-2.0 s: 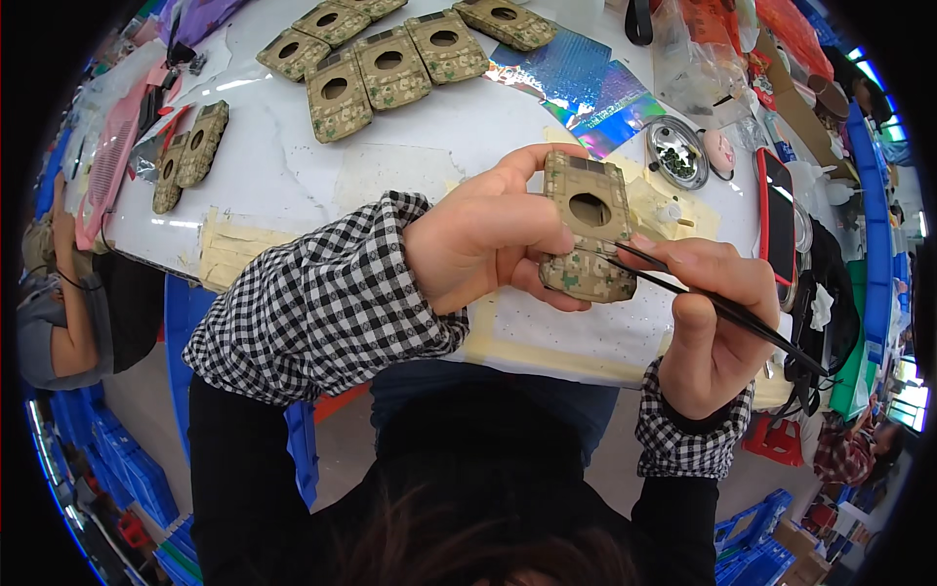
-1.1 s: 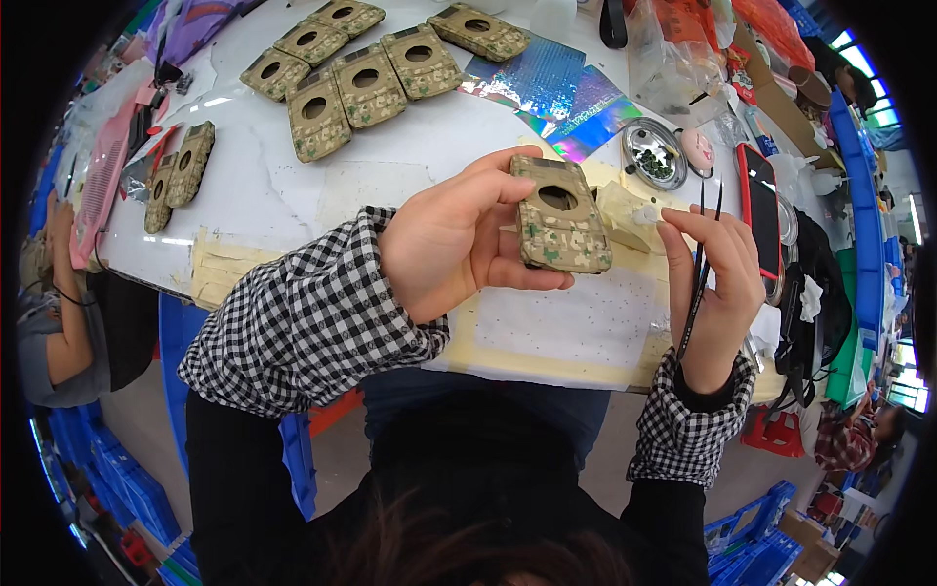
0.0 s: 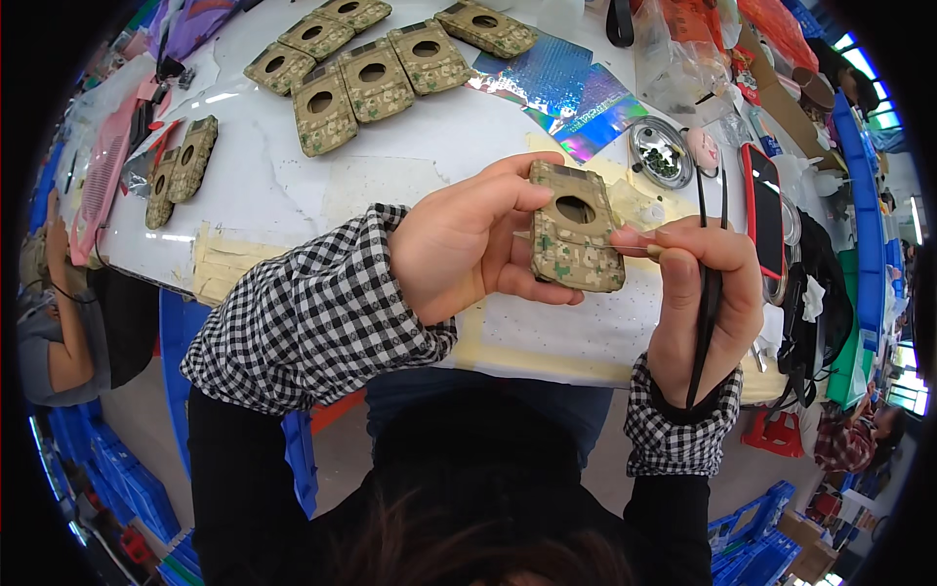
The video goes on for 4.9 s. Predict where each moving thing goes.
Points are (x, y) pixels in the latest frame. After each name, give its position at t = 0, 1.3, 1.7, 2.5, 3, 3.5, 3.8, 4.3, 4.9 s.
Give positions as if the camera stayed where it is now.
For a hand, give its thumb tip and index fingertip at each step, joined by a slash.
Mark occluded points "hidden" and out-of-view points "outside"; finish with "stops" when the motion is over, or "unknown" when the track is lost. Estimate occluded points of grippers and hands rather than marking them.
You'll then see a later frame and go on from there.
camouflage model tank hull: (575, 227) (577, 226) (567, 219) (558, 216) (552, 214) (547, 216) (544, 207) stops
black tweezers: (710, 286) (748, 305) (712, 272) (698, 351) (689, 330) (681, 328) stops
thin wooden glue applicator stick: (644, 251) (701, 242) (673, 213) (661, 219) stops
left hand: (541, 179)/(572, 168) (540, 179)/(572, 166) (541, 202)/(566, 162) (524, 182)/(557, 148) (523, 174)/(554, 153) (522, 173)/(546, 145) (511, 165)/(529, 129) (513, 167)/(534, 127) (519, 168)/(538, 120)
right hand: (660, 249)/(666, 241) (721, 241)/(716, 231) (687, 214)/(700, 211) (661, 345)/(667, 318) (651, 319)/(650, 308) (636, 320)/(639, 307) (629, 329)/(635, 315) stops

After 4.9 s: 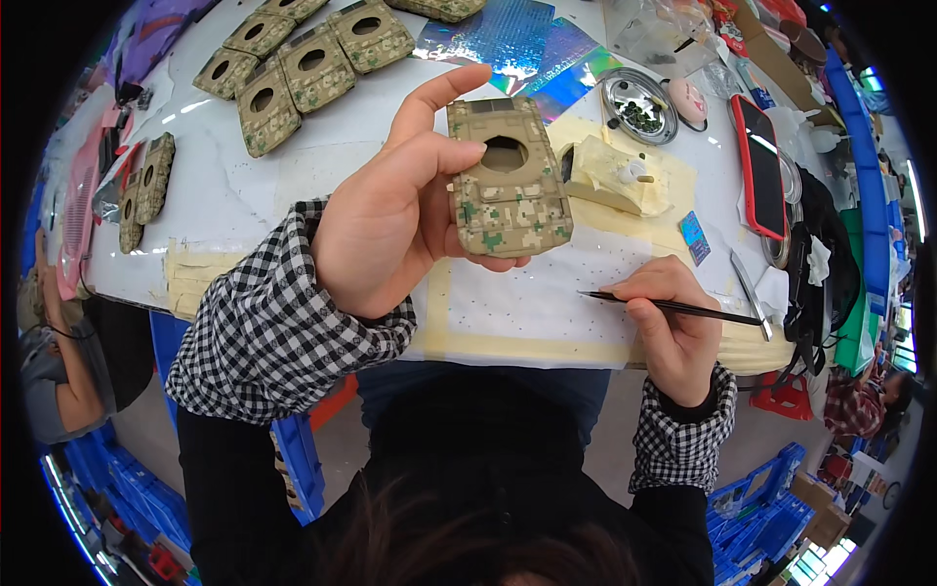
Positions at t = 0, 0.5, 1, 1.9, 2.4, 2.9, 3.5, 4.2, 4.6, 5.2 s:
camouflage model tank hull: (507, 176) (506, 175) (510, 174) (541, 231) (540, 228) stops
black tweezers: (671, 306) (671, 305) (712, 301) (711, 233) (710, 232) (705, 239) (708, 234) stops
left hand: (463, 135)/(490, 81) (464, 132)/(498, 79) (476, 125)/(519, 117) (537, 205)/(557, 227) (537, 207)/(558, 225) (534, 208)/(550, 231) (535, 215)/(546, 236) (535, 219)/(547, 235) (532, 219)/(544, 235) (534, 207)/(551, 236)
right hand: (622, 303)/(622, 291) (622, 302)/(623, 290) (674, 293)/(662, 284) (691, 213)/(650, 195) (691, 210)/(647, 195) (668, 225)/(642, 202) (685, 222)/(649, 197) (683, 214)/(644, 201) (685, 211)/(643, 199) (695, 214)/(652, 200)

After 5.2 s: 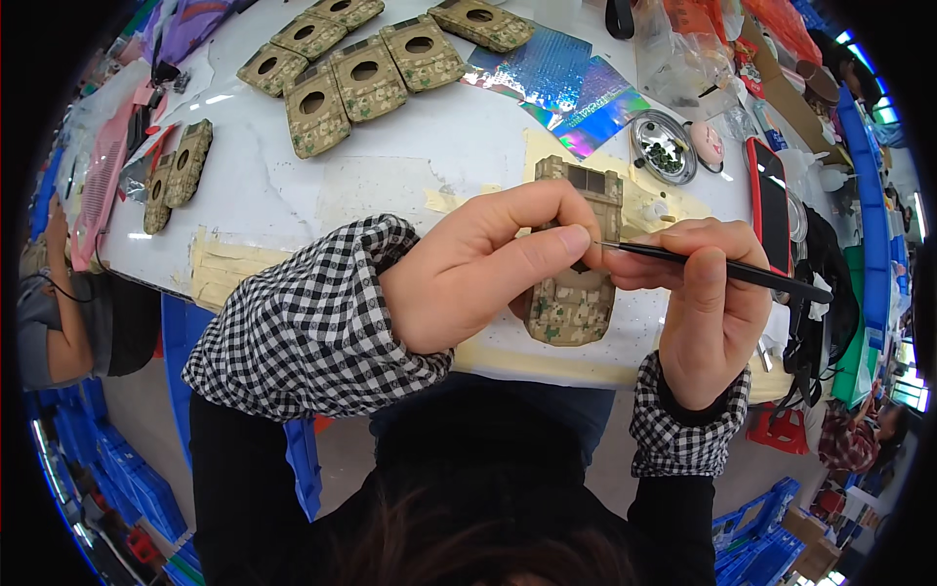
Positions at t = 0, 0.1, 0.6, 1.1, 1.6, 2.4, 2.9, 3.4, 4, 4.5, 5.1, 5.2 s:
black tweezers: (719, 267) (725, 273) (702, 315) (697, 317) (694, 317) (693, 314) (692, 314) (691, 313) (690, 313) (694, 313) (700, 301) (698, 305)
left hand: (576, 239)/(584, 265) (577, 234)/(588, 259) (554, 260)/(584, 231) (556, 257)/(583, 226) (557, 255)/(582, 229) (555, 256)/(581, 226) (557, 255)/(582, 226) (556, 256)/(581, 226) (555, 253)/(583, 224) (558, 253)/(581, 227) stops
right hand: (710, 253)/(674, 239) (717, 263)/(685, 246) (646, 315)/(643, 287) (634, 319)/(637, 288) (632, 321)/(634, 286) (634, 316)/(637, 281) (631, 314)/(635, 280) (631, 315)/(634, 281) (630, 311)/(632, 281) (635, 310)/(634, 280) (649, 306)/(643, 270) (644, 307)/(640, 271)

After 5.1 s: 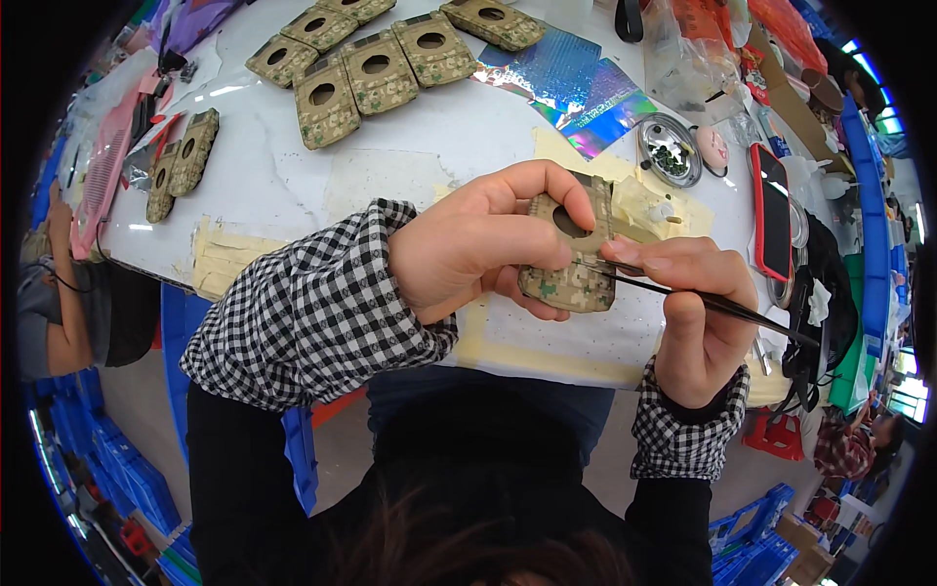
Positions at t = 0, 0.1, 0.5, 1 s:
black tweezers: (706, 300) (704, 304) (695, 315) (695, 315)
right hand: (656, 304)/(650, 269) (651, 305)/(647, 270) (626, 310)/(634, 272) (621, 309)/(632, 272)

